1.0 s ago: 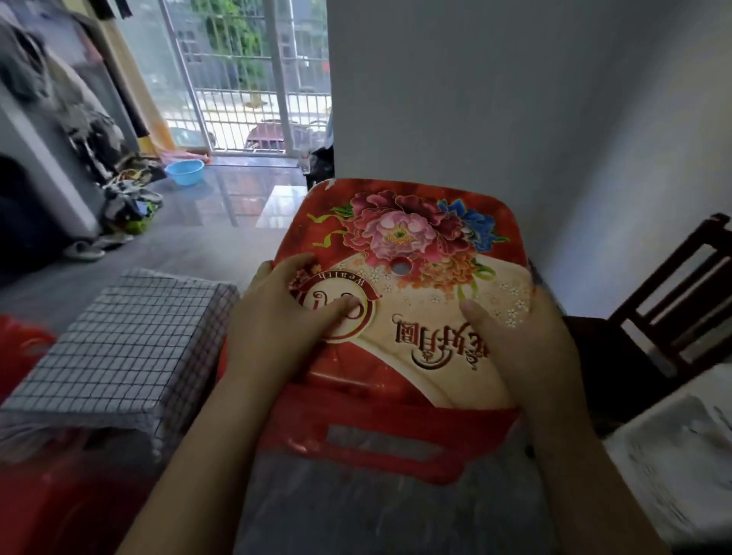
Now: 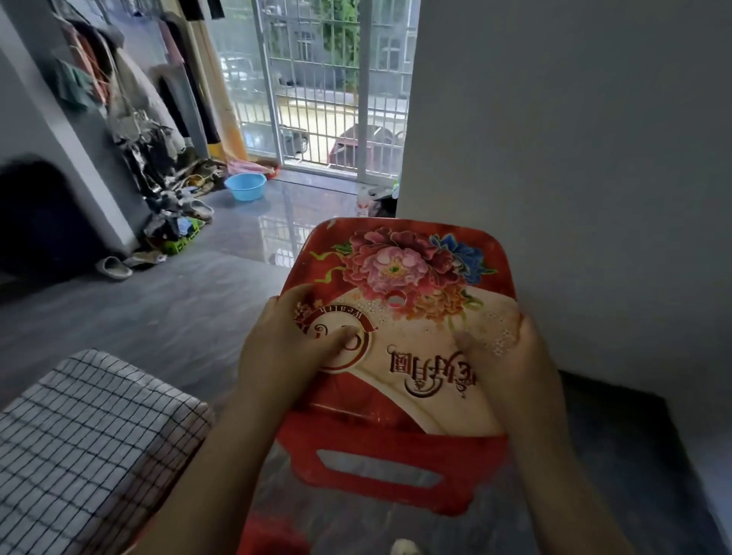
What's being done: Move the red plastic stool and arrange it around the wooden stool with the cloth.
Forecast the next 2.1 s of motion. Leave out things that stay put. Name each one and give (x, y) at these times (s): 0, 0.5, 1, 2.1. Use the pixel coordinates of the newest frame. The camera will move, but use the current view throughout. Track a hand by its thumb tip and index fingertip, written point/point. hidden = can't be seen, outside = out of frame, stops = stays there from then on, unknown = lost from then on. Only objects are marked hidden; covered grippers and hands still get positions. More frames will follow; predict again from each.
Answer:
red plastic stool with floral seat: (395, 334) (285, 241) (196, 220) (189, 304)
left hand: (357, 327)/(320, 279) (262, 249)/(224, 237) (179, 227)/(145, 229) (189, 317)/(161, 322)
right hand: (455, 323)/(493, 310) (312, 213)/(330, 212) (222, 201)/(229, 199) (206, 295)/(214, 280)

